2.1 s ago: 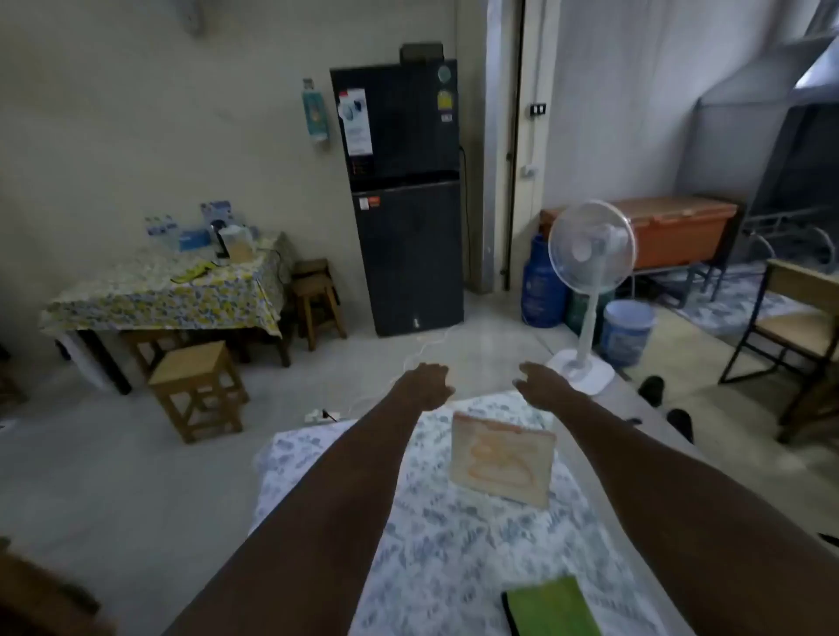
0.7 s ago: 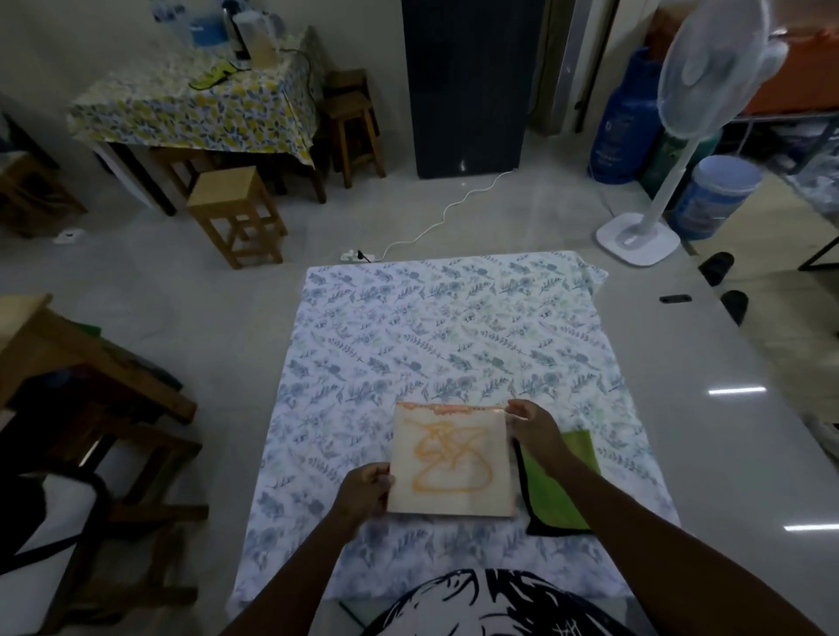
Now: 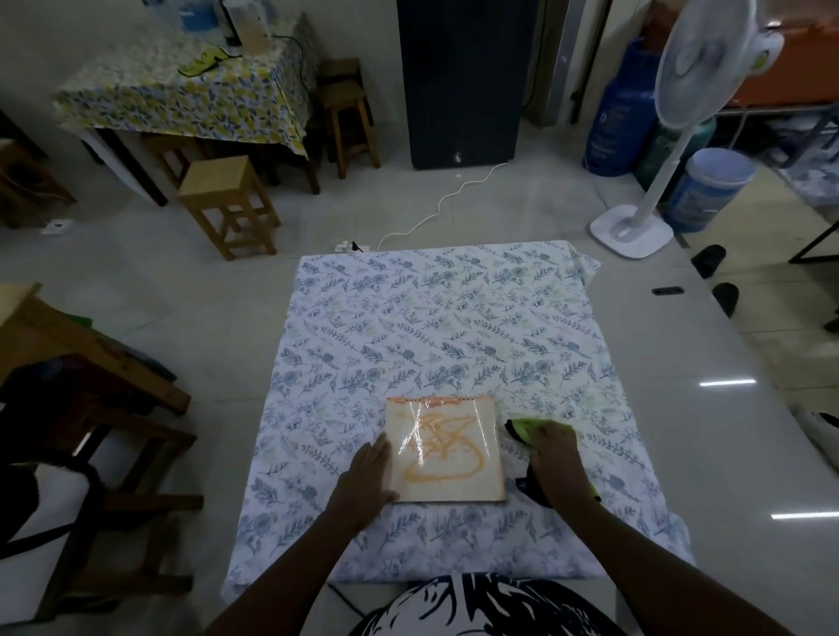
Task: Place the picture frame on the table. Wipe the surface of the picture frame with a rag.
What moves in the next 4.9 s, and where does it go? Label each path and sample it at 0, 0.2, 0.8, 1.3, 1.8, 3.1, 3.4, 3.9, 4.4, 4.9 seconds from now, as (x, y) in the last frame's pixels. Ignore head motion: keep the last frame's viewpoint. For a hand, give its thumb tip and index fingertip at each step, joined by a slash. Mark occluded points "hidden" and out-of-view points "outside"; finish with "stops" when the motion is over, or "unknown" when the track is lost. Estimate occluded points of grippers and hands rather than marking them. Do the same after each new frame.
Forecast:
green rag with black edging: (544, 455) (498, 433) (485, 416) (458, 420) (432, 428) (413, 455) (407, 462) (417, 479) (401, 435) (399, 417)
left hand: (400, 496)/(383, 438) (402, 499)/(384, 437) (396, 494)/(388, 438) (397, 497)/(387, 439) (397, 495)/(386, 438) (401, 495)/(355, 438) stops
right hand: (539, 447)/(528, 426) (506, 432)/(492, 400) (474, 447)/(458, 408) (454, 436)/(433, 405) (438, 458)/(414, 424) (423, 484)/(396, 468) (417, 490)/(390, 474) (427, 512)/(397, 494) (413, 463)/(388, 436) (412, 430)/(392, 403)

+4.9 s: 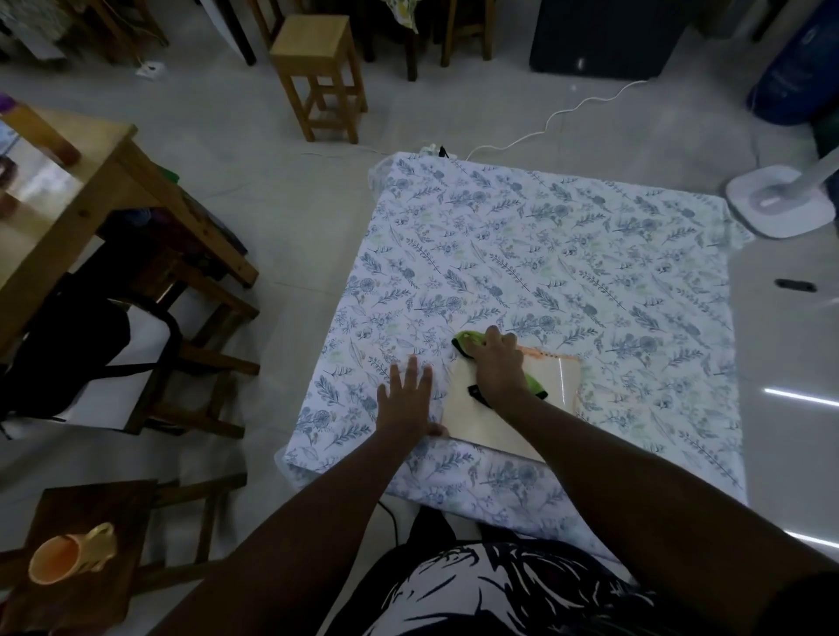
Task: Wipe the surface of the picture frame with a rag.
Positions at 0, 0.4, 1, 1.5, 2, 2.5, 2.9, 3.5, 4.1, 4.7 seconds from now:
green rag with black edging: (496, 366) (551, 389) (584, 428) (587, 469) (544, 462) (527, 425) (532, 389) (494, 383) (496, 411) (650, 448)
left hand: (448, 434)/(425, 363) (445, 432)/(452, 372) (444, 430)/(454, 374) (444, 431)/(452, 373) (442, 429)/(452, 374) (442, 430)/(453, 374) (443, 426)/(453, 372) (452, 431)/(421, 365) (450, 430)/(428, 366) (480, 395)/(457, 359)
right hand: (484, 372)/(469, 339) (531, 401)/(516, 360) (548, 433)/(537, 402) (558, 469)/(538, 446) (507, 464)/(492, 446) (507, 432)/(490, 407) (504, 396)/(492, 359) (468, 388)/(459, 368) (485, 419)/(460, 391) (619, 442)/(632, 403)

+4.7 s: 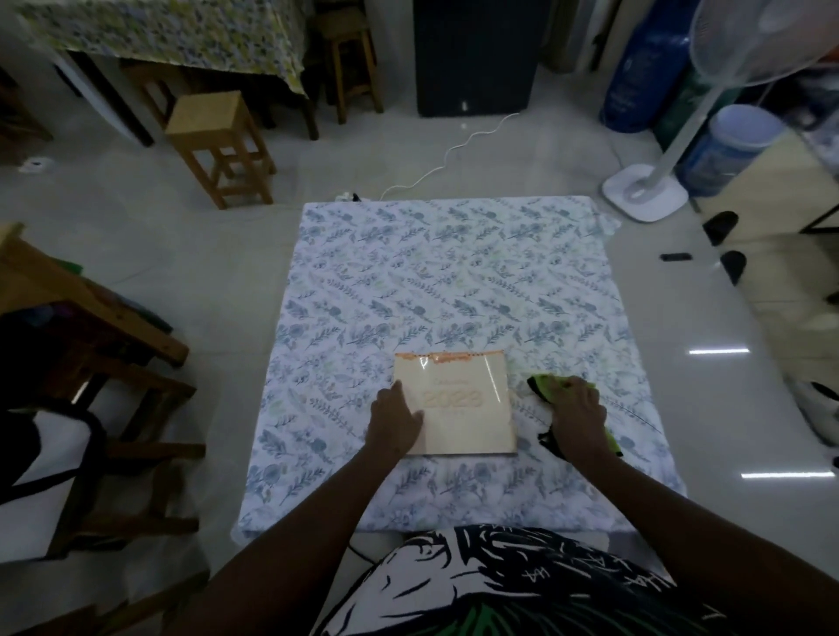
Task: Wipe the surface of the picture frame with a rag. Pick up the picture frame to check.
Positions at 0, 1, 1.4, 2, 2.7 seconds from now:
beige picture frame with orange trim: (454, 403) (464, 355) (458, 334) (387, 245) (358, 236)
left hand: (421, 409)/(394, 381) (413, 339)/(408, 331) (402, 317)/(400, 314) (324, 221)/(322, 205) (297, 216)/(298, 212)
right hand: (551, 420)/(554, 382) (524, 330)/(523, 327) (517, 316)/(517, 319) (441, 218)/(438, 218) (408, 215)/(405, 217)

